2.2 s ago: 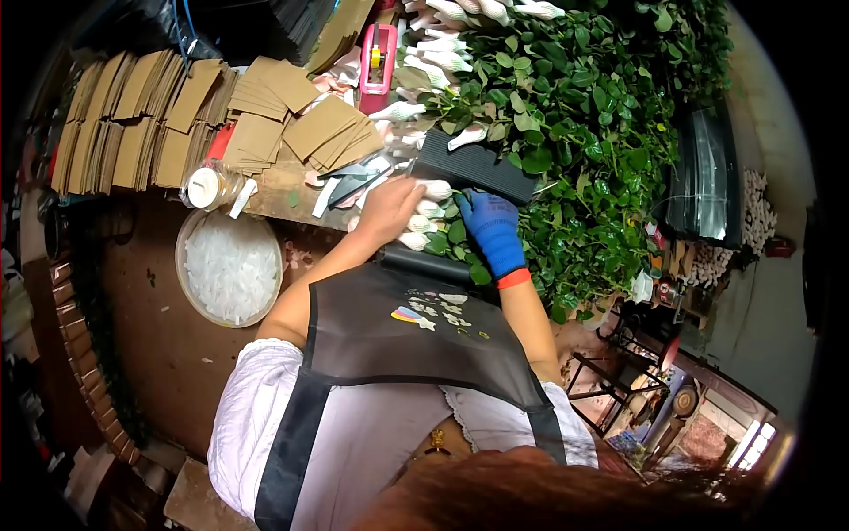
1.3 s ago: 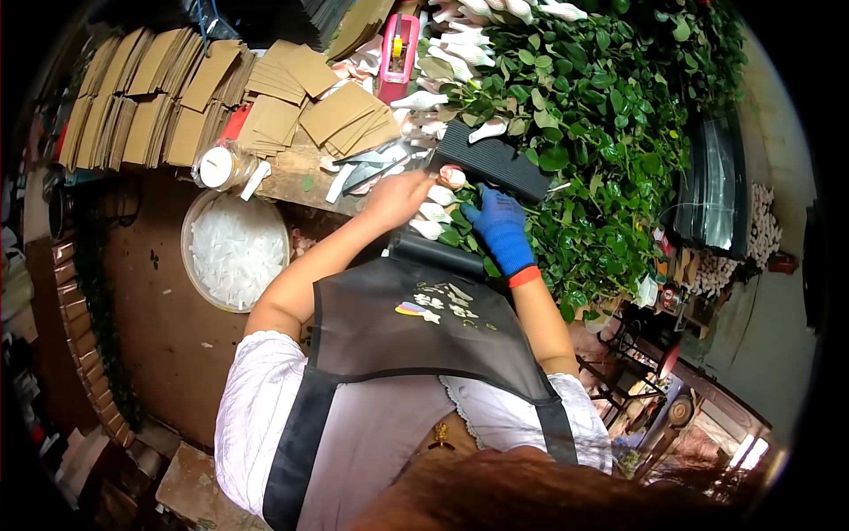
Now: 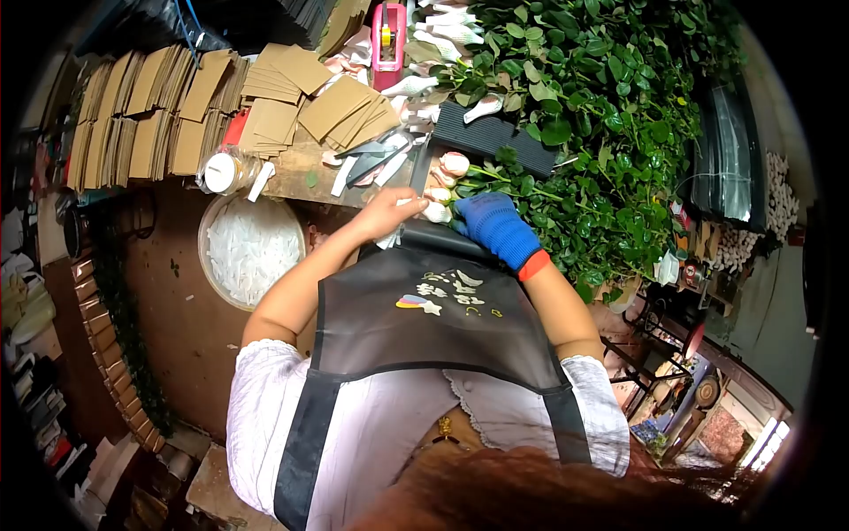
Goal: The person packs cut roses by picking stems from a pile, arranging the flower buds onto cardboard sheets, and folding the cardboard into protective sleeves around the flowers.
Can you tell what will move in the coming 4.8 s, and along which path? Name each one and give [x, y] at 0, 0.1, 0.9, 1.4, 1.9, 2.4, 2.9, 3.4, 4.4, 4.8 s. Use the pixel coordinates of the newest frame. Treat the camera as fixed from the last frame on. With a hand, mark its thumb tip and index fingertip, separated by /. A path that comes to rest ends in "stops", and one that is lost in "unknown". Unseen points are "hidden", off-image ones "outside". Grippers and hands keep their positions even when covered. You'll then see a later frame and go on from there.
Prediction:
black corrugated wrapping sheet: [486, 146] [486, 146] [486, 146] [486, 146] [486, 146] [486, 146] [486, 146] [486, 146] [460, 244] [463, 192]
left hand: [426, 206]/[419, 213] [413, 195]/[415, 204] [433, 223]/[428, 162] [439, 203]/[432, 158] [446, 193]/[440, 176] [444, 188]/[433, 155] [447, 180]/[440, 164] [445, 177]/[435, 164] [443, 179]/[435, 159] [416, 159]/[418, 155]
right hand: [454, 225]/[465, 216] [453, 224]/[463, 216] [462, 208]/[468, 200] [464, 196]/[472, 187] [466, 188]/[476, 173] [453, 178]/[460, 171] [476, 184]/[474, 161] [467, 182]/[467, 160] [509, 286]/[511, 291] [482, 215]/[494, 192]

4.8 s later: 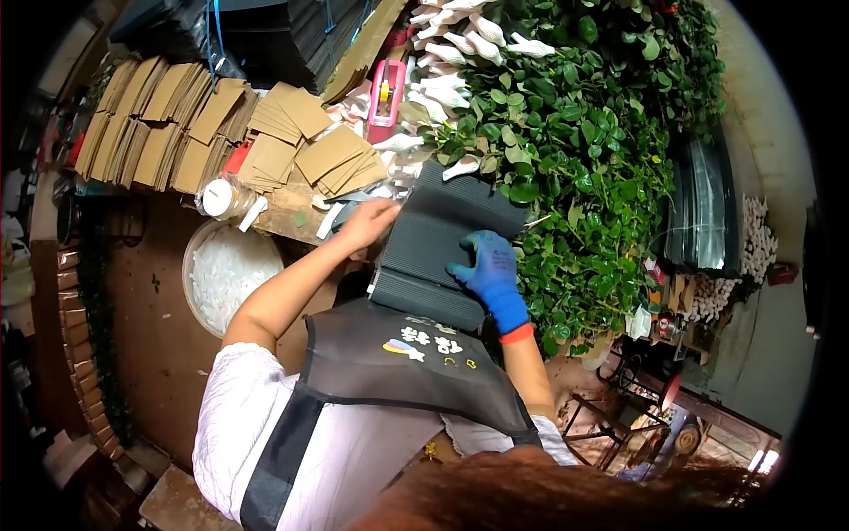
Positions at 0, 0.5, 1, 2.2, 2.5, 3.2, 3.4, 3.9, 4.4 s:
black corrugated wrapping sheet: [438, 246] [449, 232] [465, 231] [473, 239] stops
brown cardboard sheet: [329, 153] [329, 153] [331, 157] [426, 242] stops
left hand: [397, 212]/[399, 208] [432, 263]/[452, 232] [434, 263]/[456, 231] [417, 254]/[425, 246] [426, 257]/[432, 250] [425, 253]/[430, 248] [424, 253]/[431, 248] [425, 254]/[428, 247] [418, 254]/[422, 248]
right hand: [454, 268]/[466, 247] [438, 273]/[448, 261] [328, 165]/[323, 148] [447, 245]/[457, 246] [607, 185]/[614, 174] [597, 160]/[595, 137] [654, 120]/[655, 91] [564, 150]/[567, 139] [642, 177]/[654, 155]

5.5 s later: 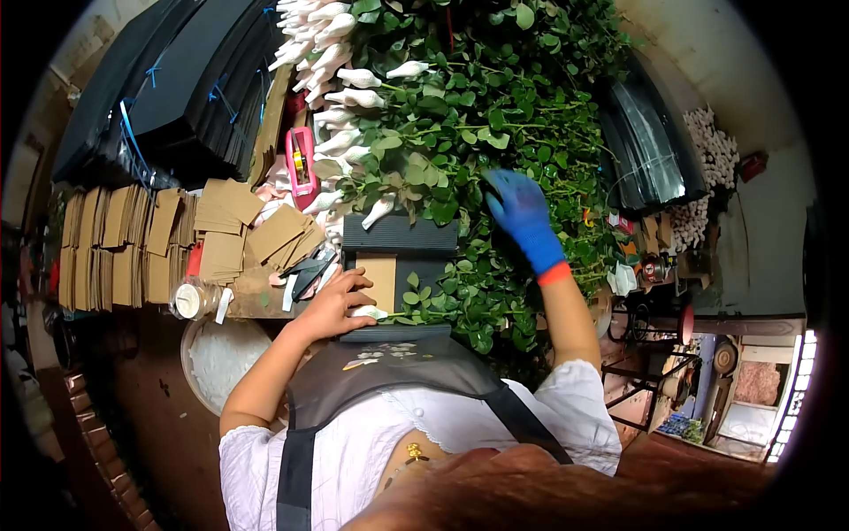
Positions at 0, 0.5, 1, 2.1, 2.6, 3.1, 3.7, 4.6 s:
long-stemmed pink rose: [338, 166] [314, 81] [451, 140] [368, 298] [374, 303] stops
long-stemmed pink rose: hidden hidden hidden hidden [353, 101] [410, 120] [426, 126] [426, 126]
left hand: [371, 324]/[371, 304] [370, 325]/[370, 307] [369, 323]/[369, 307] [373, 325]/[378, 285] [373, 325]/[380, 292] stops
right hand: [490, 195]/[486, 173] [527, 107]/[516, 83] [573, 205]/[570, 191] [520, 303]/[513, 291] [496, 192]/[498, 176] [490, 101]/[484, 89] [492, 171]/[500, 167] [476, 179]/[477, 168]

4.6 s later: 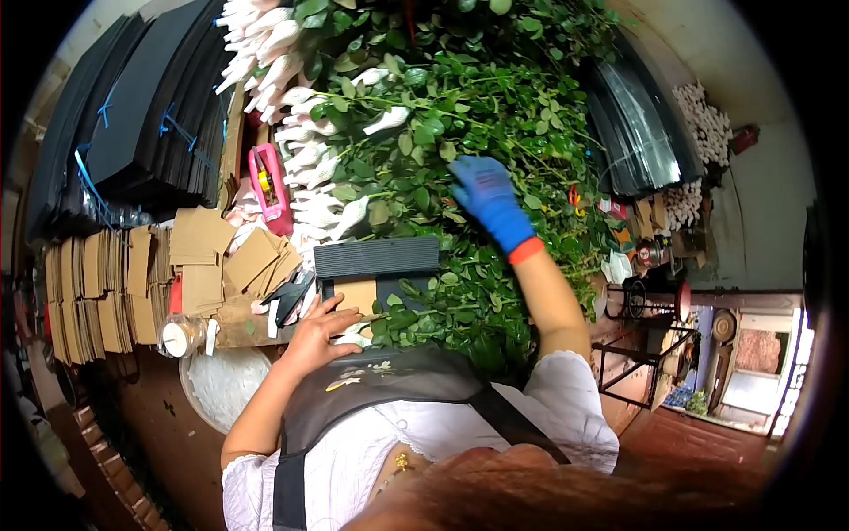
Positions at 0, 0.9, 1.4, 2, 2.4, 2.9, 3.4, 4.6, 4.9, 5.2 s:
long-stemmed pink rose: hidden [344, 69] [307, 154] [237, 254] [231, 244] [224, 233] [494, 124] [350, 317] stops
long-stemmed pink rose: hidden hidden hidden hidden hidden hidden [349, 224] [349, 224] [352, 201] [342, 206]
left hand: [357, 352]/[359, 319] [359, 353]/[357, 319] [359, 352]/[359, 319] [359, 353]/[358, 320] [356, 333]/[356, 324] [357, 330]/[348, 326] [358, 330]/[351, 323] [354, 321]/[351, 308] [356, 318]/[354, 309] [352, 317]/[352, 302]
right hand: [455, 186]/[455, 174] [487, 129]/[473, 116] [448, 157]/[439, 153] [462, 204]/[439, 195] [569, 169]/[558, 160] [430, 188]/[419, 186] [612, 155]/[606, 146] [481, 276]/[474, 257] [519, 216]/[518, 198] [546, 244]/[531, 218]

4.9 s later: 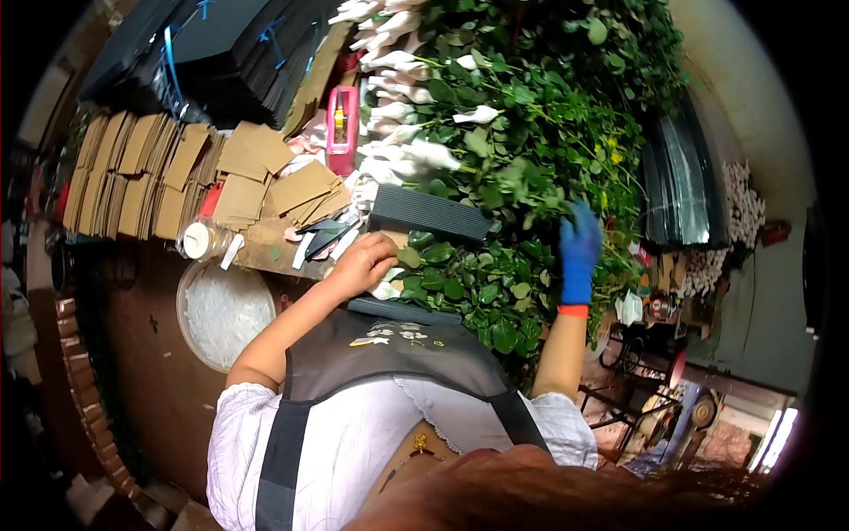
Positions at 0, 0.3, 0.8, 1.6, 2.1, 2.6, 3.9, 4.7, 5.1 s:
long-stemmed pink rose: [430, 154] [432, 146] [398, 246] [394, 240] stops
long-stemmed pink rose: hidden hidden [419, 162] [570, 105] [621, 143] [511, 86] stops
long-stemmed pink rose: hidden hidden hidden [415, 158] [415, 158] [415, 158] [395, 172] [353, 181] [308, 193]
left hand: [394, 264]/[395, 256] [391, 263]/[395, 248] [391, 263]/[403, 235] [391, 262]/[406, 240] [393, 259]/[405, 233] [392, 257]/[402, 231] [396, 260]/[402, 233] [394, 261]/[402, 232] [382, 260]/[387, 239]
right hand: [566, 220]/[569, 203] [588, 244]/[583, 215] [526, 280]/[519, 255] [587, 264]/[597, 250] [691, 262]/[704, 249] [507, 200]/[507, 185] [516, 201]/[512, 180] [574, 149]/[574, 135] [510, 228]/[493, 204]

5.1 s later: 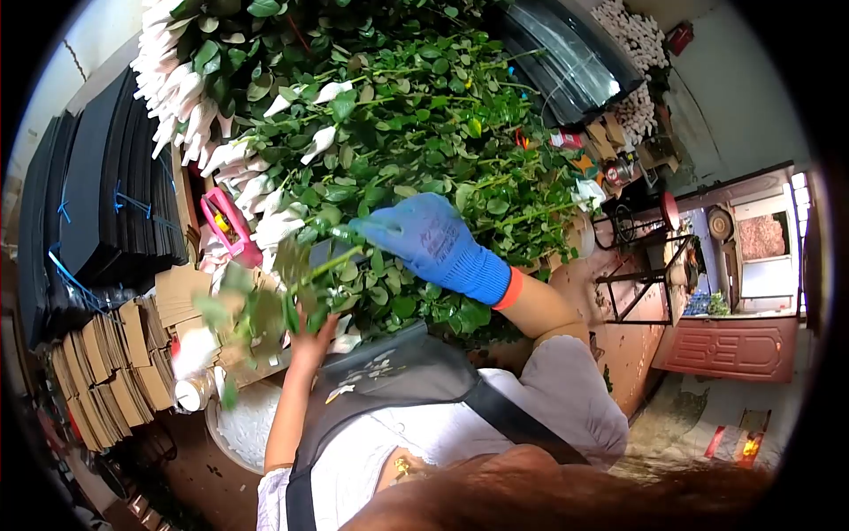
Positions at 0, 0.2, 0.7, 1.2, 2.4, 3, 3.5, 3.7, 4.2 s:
long-stemmed pink rose: [196, 352] [283, 339] [331, 321] [313, 294] [315, 295] [314, 310] stops
white foam bud net: hidden hidden [329, 315] [321, 283] [301, 321] [298, 335] [285, 356] [312, 339] [294, 357]
left hand: [329, 316]/[320, 298] [331, 313]/[321, 291] [334, 321]/[315, 287] [335, 310]/[307, 288] [315, 312]/[311, 315] [311, 325]/[298, 328] [299, 348]/[292, 350] [326, 336]/[318, 338] [308, 355]/[302, 352]
right hand: [392, 234]/[361, 227] [446, 243]/[411, 232] [463, 258]/[448, 238] [361, 279]/[367, 266] [363, 285]/[368, 273] [356, 299]/[364, 274] [364, 314]/[353, 286] [361, 322]/[364, 307] [360, 327]/[363, 309]

